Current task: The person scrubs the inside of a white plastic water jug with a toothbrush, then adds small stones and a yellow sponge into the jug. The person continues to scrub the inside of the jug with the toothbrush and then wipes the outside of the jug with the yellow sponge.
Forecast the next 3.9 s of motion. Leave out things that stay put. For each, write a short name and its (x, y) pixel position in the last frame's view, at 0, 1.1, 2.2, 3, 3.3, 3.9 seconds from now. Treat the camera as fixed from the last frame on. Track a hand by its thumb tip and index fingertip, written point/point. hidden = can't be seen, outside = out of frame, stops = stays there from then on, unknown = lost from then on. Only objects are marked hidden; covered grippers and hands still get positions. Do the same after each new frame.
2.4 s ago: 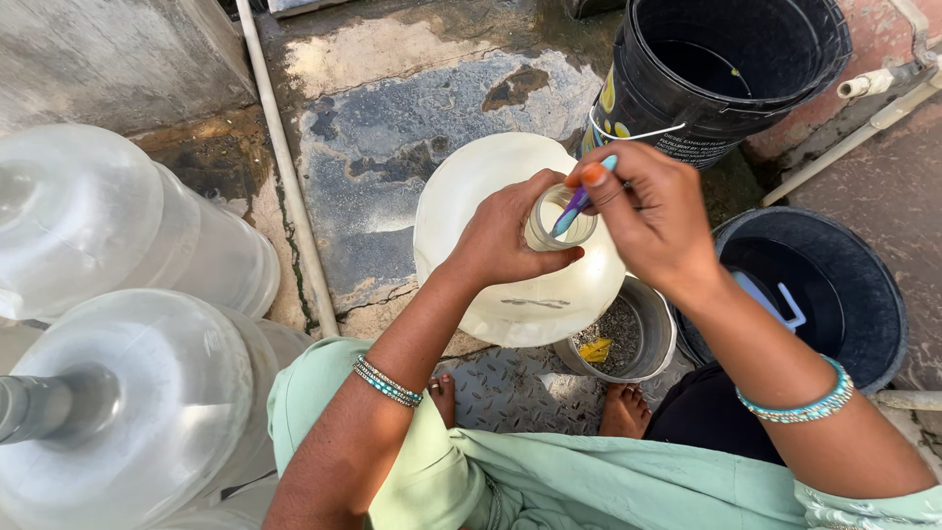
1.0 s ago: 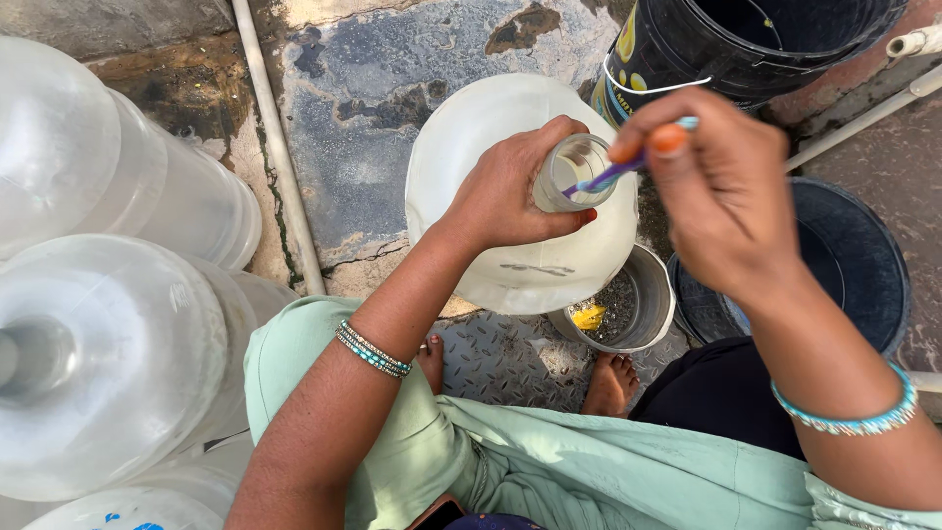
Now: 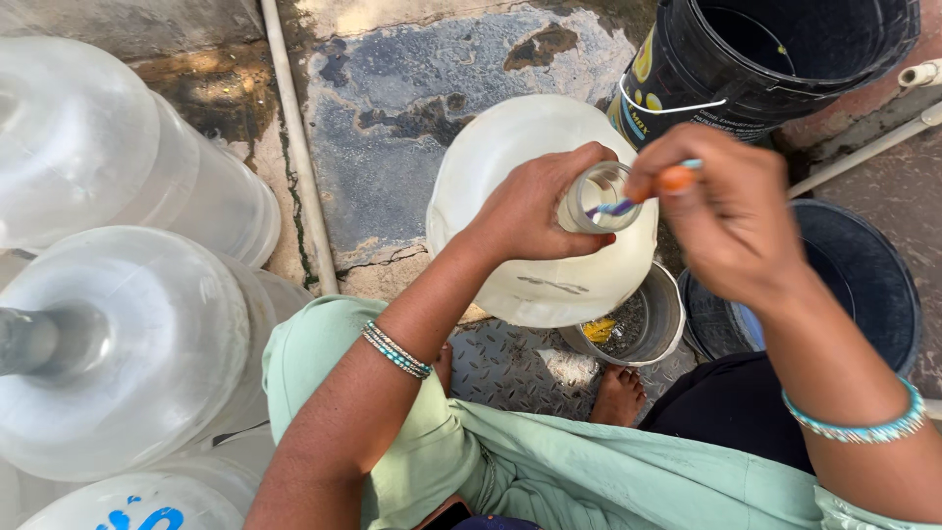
white plastic water jug: (542, 211) (528, 217) (532, 212) (521, 204) (527, 208) (516, 212)
purple and teal toothbrush: (630, 203) (630, 197) (623, 181) (608, 157) (614, 160) (611, 171)
left hand: (606, 244)/(607, 172) (596, 252)/(611, 162) (617, 203)/(621, 175) (604, 182)/(607, 159) (610, 186)/(611, 163) (603, 194)/(609, 167)
right hand: (661, 171)/(644, 188) (671, 165)/(647, 182) (634, 163)/(630, 137) (621, 254)/(599, 203) (639, 230)/(633, 167) (634, 160)/(613, 159)

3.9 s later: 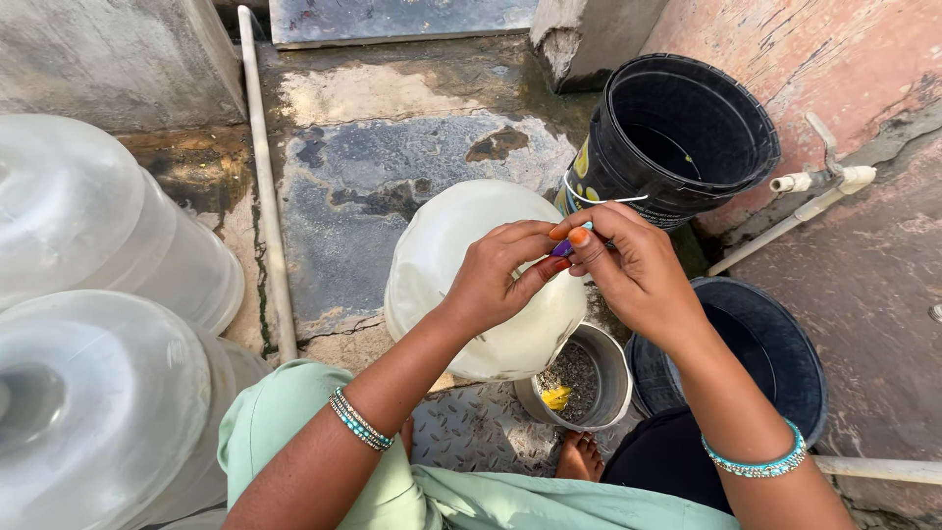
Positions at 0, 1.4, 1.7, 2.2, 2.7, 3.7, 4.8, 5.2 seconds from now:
white plastic water jug: (486, 280) (508, 284) (508, 287) (509, 284) (503, 283) (494, 280) (504, 278) (509, 277)
purple and teal toothbrush: (565, 246) (616, 258) (556, 272) (644, 255) (623, 262) (574, 249) (561, 258) (570, 247)
left hand: (560, 265)/(564, 242) (584, 298)/(564, 243) (577, 299)/(565, 241) (584, 298)/(565, 242) (581, 300)/(565, 244) (582, 305)/(566, 239) (579, 311)/(566, 244) (576, 310)/(564, 246)
right hand: (582, 237)/(566, 236) (684, 223)/(642, 232) (570, 254)/(559, 255) (708, 233)/(675, 220) (657, 240)/(633, 237) (614, 210)/(592, 218) (585, 220)/(567, 232) (613, 209)/(587, 223)

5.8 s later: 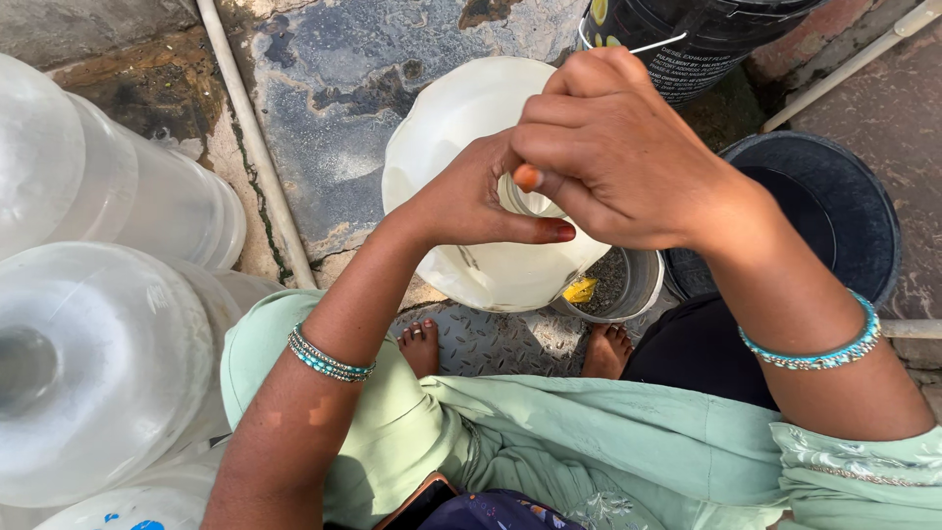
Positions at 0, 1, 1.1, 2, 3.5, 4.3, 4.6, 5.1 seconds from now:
white plastic water jug: (496, 184) (485, 197) (490, 200) (487, 176) (478, 193) (480, 189) stops
purple and teal toothbrush: hidden (548, 162) (545, 181) (544, 117) (541, 160) (578, 161) (627, 146) (620, 132)
left hand: (563, 243)/(573, 168) (515, 241)/(540, 151) (509, 254)/(548, 162) (534, 196)/(523, 96) (554, 217)/(552, 124) (561, 204)/(546, 111) stops
right hand: (533, 178)/(544, 169) (583, 99)/(555, 131) (563, 122)/(545, 151) (607, 58)/(567, 87) (572, 107)/(563, 128) (628, 123)/(615, 123) (697, 96)/(661, 106) (708, 80)/(664, 105)

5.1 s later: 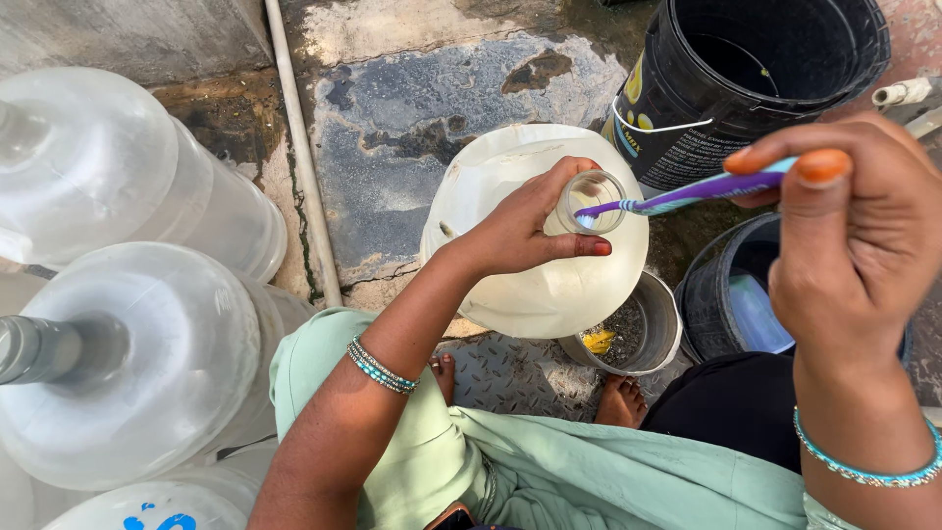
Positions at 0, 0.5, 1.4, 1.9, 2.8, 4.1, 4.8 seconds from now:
white plastic water jug: (534, 230) (548, 237) (538, 237) (529, 234) (512, 242) stops
purple and teal toothbrush: (681, 196) (704, 210) (613, 219) (597, 219) (583, 222) (704, 228) (643, 221)
left hand: (606, 257)/(600, 174) (606, 270)/(607, 190) (607, 269)/(608, 195) (604, 263)/(607, 187) (567, 276)/(592, 193) stops
right hand: (767, 163)/(720, 178) (770, 183)/(720, 193) (653, 177)/(632, 196) (604, 207)/(604, 205) (602, 194)/(594, 193) (704, 203)/(682, 213) (687, 189)/(665, 200)

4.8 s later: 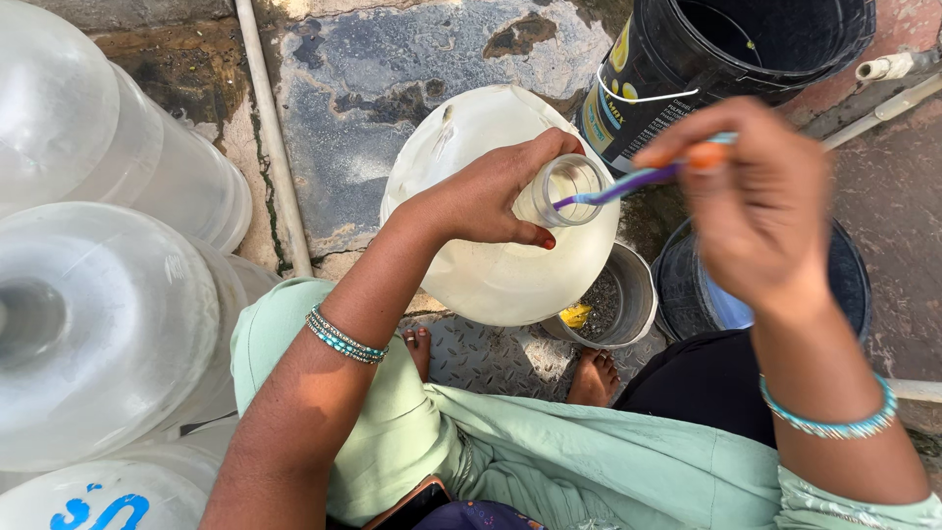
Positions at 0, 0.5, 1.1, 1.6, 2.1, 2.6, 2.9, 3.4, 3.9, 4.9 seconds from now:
white plastic water jug: (500, 205) (501, 208) (504, 194) (499, 208) (520, 218) (515, 199) (502, 197) (512, 209) (518, 177) (512, 191)
purple and teal toothbrush: (636, 181) (565, 200) (643, 139) (611, 182) (585, 250) (632, 151) (612, 171) (598, 158) (584, 146) (572, 183)
left hand: (550, 251)/(580, 152) (541, 257)/(581, 177) (563, 238)/(590, 146) (565, 247)/(593, 164) (566, 274)/(627, 196) (605, 228)/(599, 133) (561, 239)/(599, 153) (539, 275)/(609, 202) (580, 199)/(561, 111) (543, 251)/(581, 153)
right hand: (686, 145)/(660, 159) (595, 200)/(600, 203) (729, 102)/(688, 118) (669, 137)/(639, 156) (588, 237)/(584, 236) (704, 145)/(663, 158) (682, 132)/(652, 157) (593, 229)/(587, 218) (652, 112)/(614, 122) (601, 143)/(581, 158)

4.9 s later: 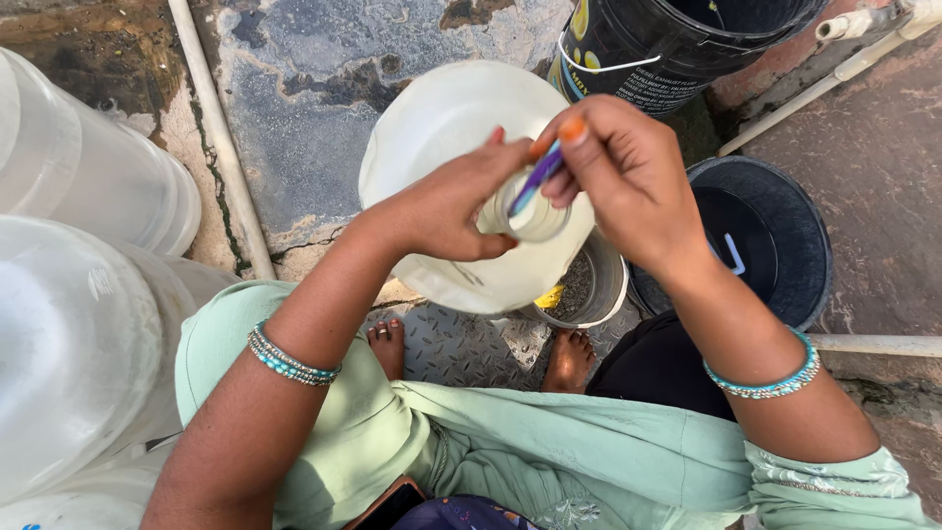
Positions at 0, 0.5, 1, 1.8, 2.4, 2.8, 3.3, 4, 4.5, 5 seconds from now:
white plastic water jug: (477, 185) (464, 222) (471, 204) (481, 181) (482, 179) (469, 181) (468, 179) (462, 186) (464, 188) (455, 191)
purple and teal toothbrush: (537, 177) (536, 210) (541, 201) (576, 159) (613, 165) (567, 176) (573, 173) (544, 171) (549, 166) (541, 172)
left hand: (514, 248)/(547, 142) (501, 275)/(539, 185) (522, 261)/(549, 175) (543, 227)/(550, 128) (551, 235)/(561, 137) (549, 231)/(551, 132) (548, 226)/(550, 127) (548, 188)/(549, 165) (553, 185)/(554, 164) (551, 195)/(558, 158)
right hand: (565, 133)/(546, 149) (588, 152)/(556, 171) (555, 153)/(543, 176) (616, 108)/(598, 139) (656, 128)/(628, 153) (635, 135)/(613, 150) (626, 147)/(609, 145) (555, 184)/(562, 148) (584, 247)/(611, 165) (573, 171)/(558, 152)

